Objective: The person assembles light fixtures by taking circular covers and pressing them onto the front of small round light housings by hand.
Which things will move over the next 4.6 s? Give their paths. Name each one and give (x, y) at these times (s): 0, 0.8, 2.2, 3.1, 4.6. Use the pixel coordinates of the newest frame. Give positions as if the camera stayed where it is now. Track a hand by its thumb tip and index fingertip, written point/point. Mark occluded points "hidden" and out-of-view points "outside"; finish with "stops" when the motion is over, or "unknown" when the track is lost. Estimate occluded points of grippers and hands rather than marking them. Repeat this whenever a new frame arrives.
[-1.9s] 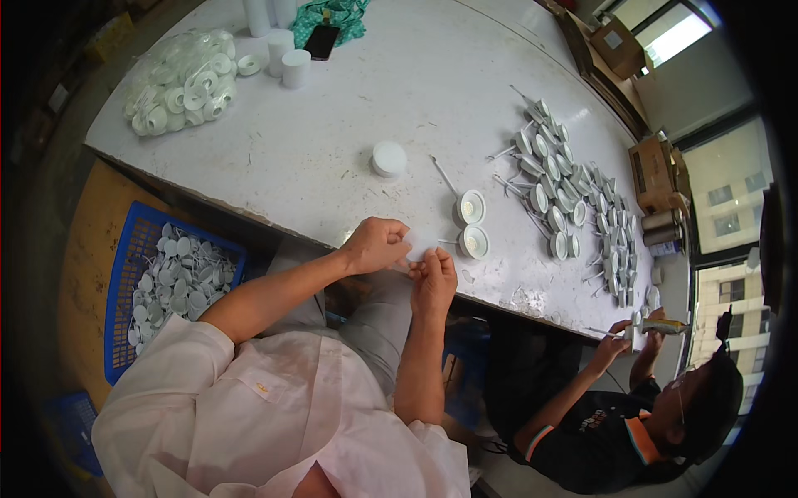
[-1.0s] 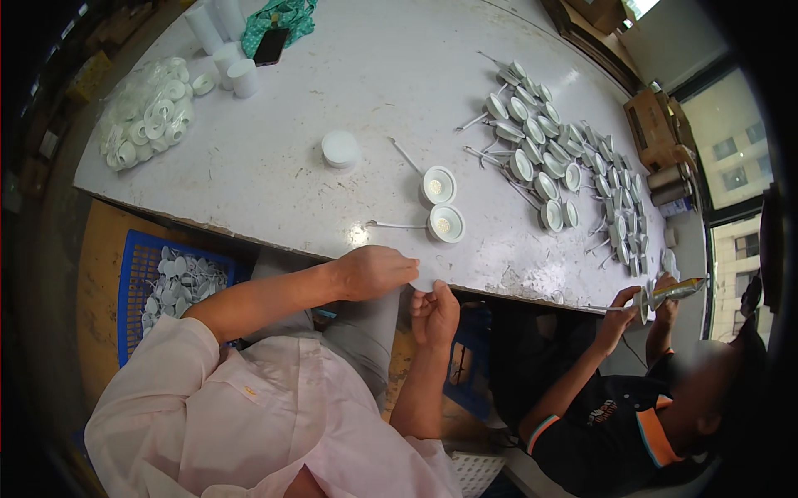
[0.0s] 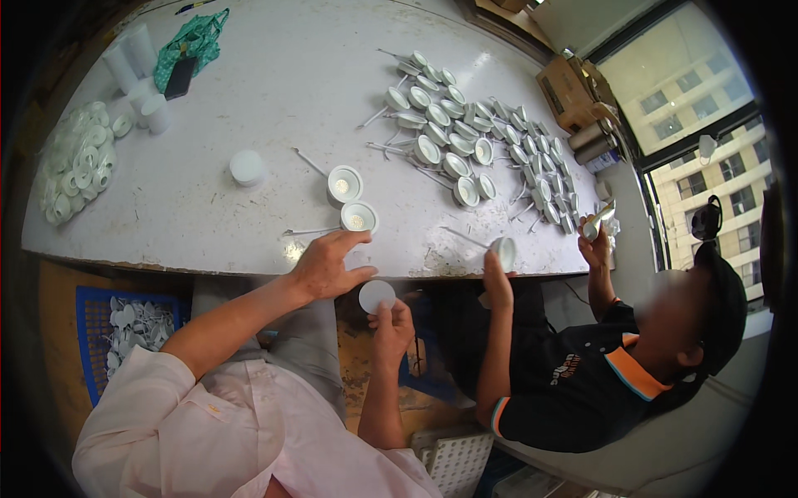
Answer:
white circular cover: (377, 298) (388, 330) (370, 287) (310, 267) (285, 268)
round white light housing with wire: hidden (442, 256) (316, 271) (301, 263) (285, 268)
left hand: (369, 271)/(366, 237) (409, 277)/(414, 240) (299, 282)/(307, 276) (286, 295)/(296, 256) (281, 275)/(279, 259)
right hand: (384, 303)/(383, 302) (395, 337)/(398, 331) (375, 288)/(375, 274) (322, 267)/(324, 255) (293, 269)/(299, 269)

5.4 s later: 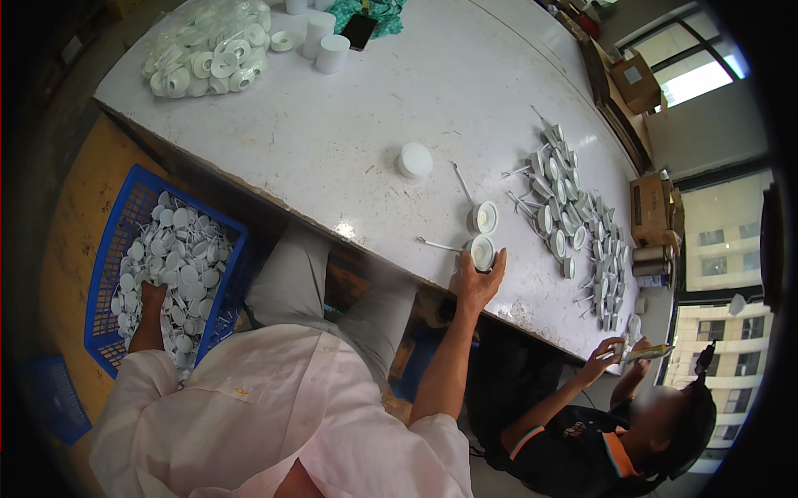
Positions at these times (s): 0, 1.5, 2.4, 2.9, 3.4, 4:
round white light housing with wire: (480, 253) (330, 250) (344, 247) (356, 238) (361, 244) (359, 250)
white circular cover: hidden (422, 164) (422, 203) (387, 243) (363, 244) (361, 249)
left hand: (160, 281)/(152, 279) (332, 278)/(337, 241) (343, 280)/(349, 231) (357, 271)/(363, 214) (364, 252)/(363, 221) (357, 256)/(364, 227)
right hand: (466, 255)/(504, 253) (435, 170)/(432, 178) (425, 210)/(427, 205) (401, 245)/(399, 236) (377, 251)/(380, 241) (373, 253)/(380, 254)

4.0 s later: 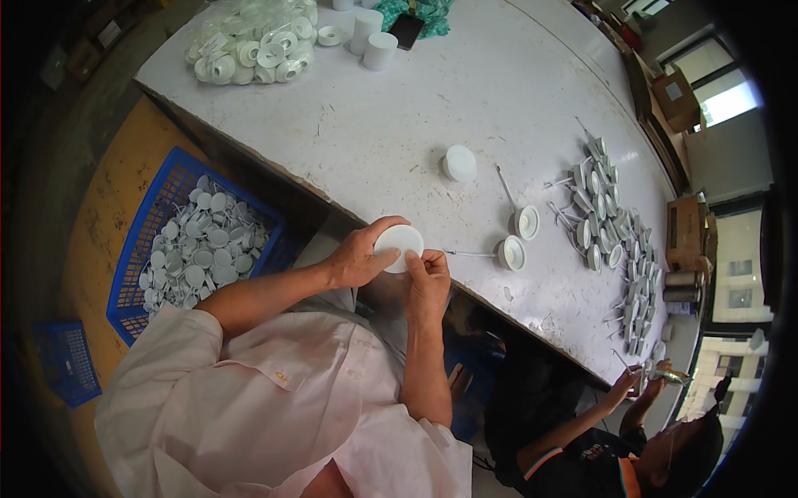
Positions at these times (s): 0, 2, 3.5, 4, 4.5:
round white light housing with wire: (511, 253) (392, 225) (413, 238) (411, 240) (409, 245)
left hand: (395, 254)/(404, 225) (390, 252)/(394, 203) (417, 260)/(420, 222) (415, 247)/(420, 221) (409, 242)/(420, 221)
right hand: (410, 253)/(418, 254) (393, 245)/(422, 215) (429, 269)/(431, 248) (416, 271)/(418, 246) (411, 277)/(411, 251)

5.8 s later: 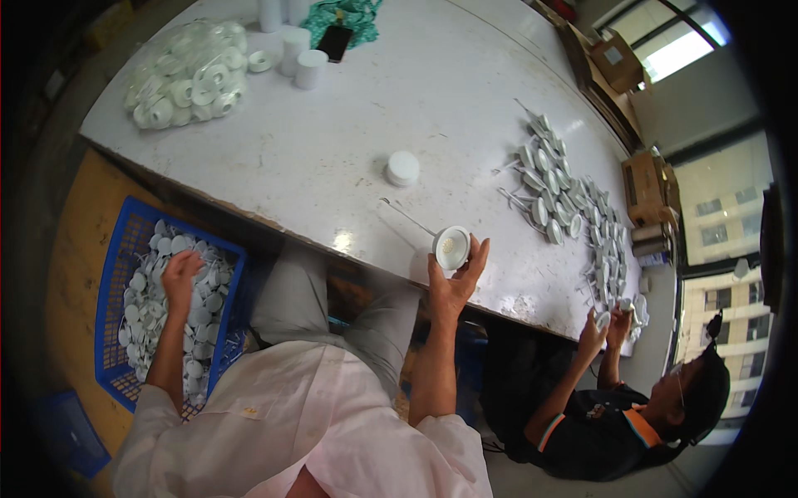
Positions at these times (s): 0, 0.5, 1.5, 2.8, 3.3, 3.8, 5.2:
round white light housing with wire: (453, 247) (379, 259) (341, 244) (340, 255) (358, 245) (360, 251) (357, 255)
white circular cover: hidden hidden hidden (427, 211) (398, 250) (377, 250) (357, 255)
left hand: (190, 265)/(188, 257) (364, 288)/(380, 225) (342, 277)/(337, 219) (343, 286)/(337, 234) (358, 276)/(354, 223) (359, 285)/(358, 224) (355, 260)/(356, 234)
right hand: (431, 260)/(485, 242) (369, 281)/(415, 237) (414, 191)/(426, 189) (433, 219)/(436, 217) (411, 249)/(412, 261) (388, 252)/(389, 257) (367, 253)/(378, 252)

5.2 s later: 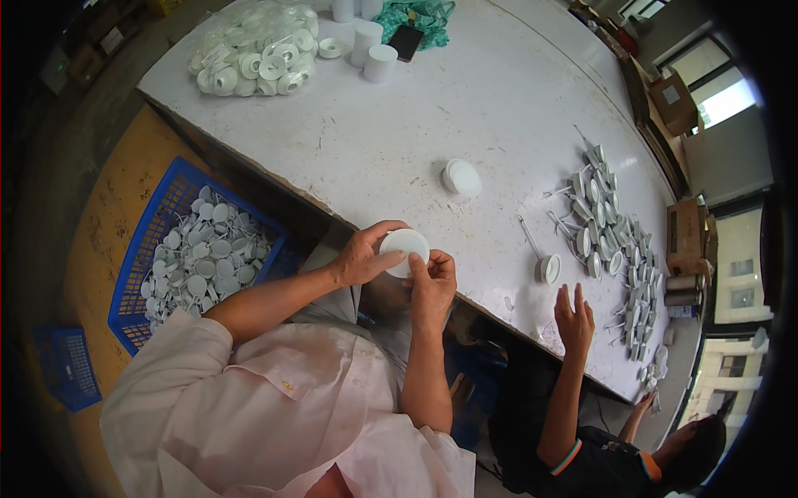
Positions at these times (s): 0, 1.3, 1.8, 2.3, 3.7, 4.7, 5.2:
round white light housing with wire: (404, 253) (247, 239) hidden hidden hidden hidden hidden
white circular cover: (404, 253) (247, 239) hidden hidden hidden hidden hidden
round white light housing with wire: (549, 269) (552, 270) (544, 279) (460, 270) (380, 266) (404, 247) (406, 253)
white circular cover: hidden hidden hidden hidden (476, 197) (448, 253) (412, 254)
left hand: (401, 257)/(407, 232) (245, 233)/(246, 225) (176, 268)/(176, 268) (379, 278)/(395, 235) (377, 297)/(389, 249) (396, 272)/(404, 222) (404, 279)/(410, 228)
right hand: (414, 252)/(425, 254) (539, 278)/(564, 287) (526, 282)/(563, 290) (442, 287)/(499, 275) (483, 205)/(480, 208) (455, 260)/(456, 260) (424, 259)/(429, 260)

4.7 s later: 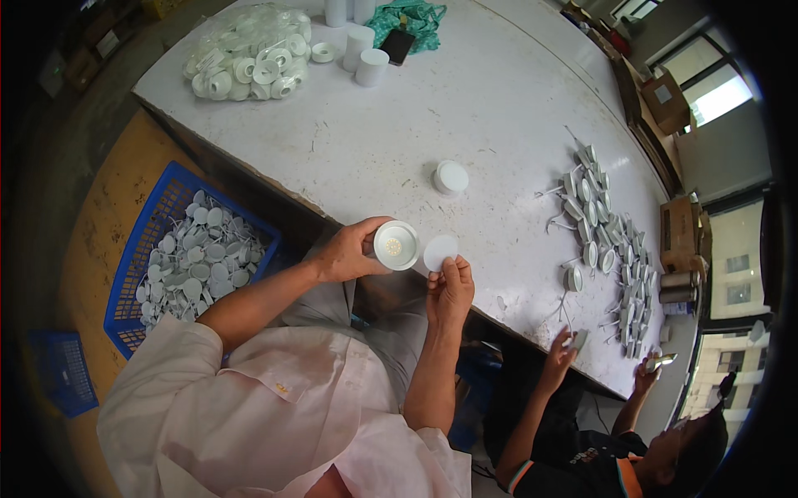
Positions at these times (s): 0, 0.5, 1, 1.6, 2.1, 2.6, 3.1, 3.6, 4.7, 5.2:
round white light housing with wire: (395, 245) (399, 251) (397, 254) (396, 256) (327, 245) hidden hidden hidden hidden hidden
white circular cover: (440, 253) (404, 254) (397, 254) (396, 256) (327, 245) hidden hidden hidden hidden hidden
white circular cover: hidden hidden hidden hidden hidden (450, 175) (456, 179) (467, 194) (428, 282) (491, 309)
left hand: (389, 272)/(396, 222) (396, 279)/(401, 228) (396, 255)/(399, 231) (392, 255)/(399, 233) (326, 252)/(324, 224) (176, 266)/(178, 265) (225, 277)/(223, 269) (270, 267)/(273, 261) (404, 280)/(418, 275) (470, 252)/(497, 218)
right hand: (447, 259)/(448, 259) (416, 258)/(421, 259) (408, 259)/(418, 258) (406, 258)/(413, 264) (403, 248)/(407, 250) (477, 234)/(476, 237) (465, 184)/(467, 201) (474, 199)/(466, 202) (434, 283)/(430, 274) (497, 312)/(490, 318)

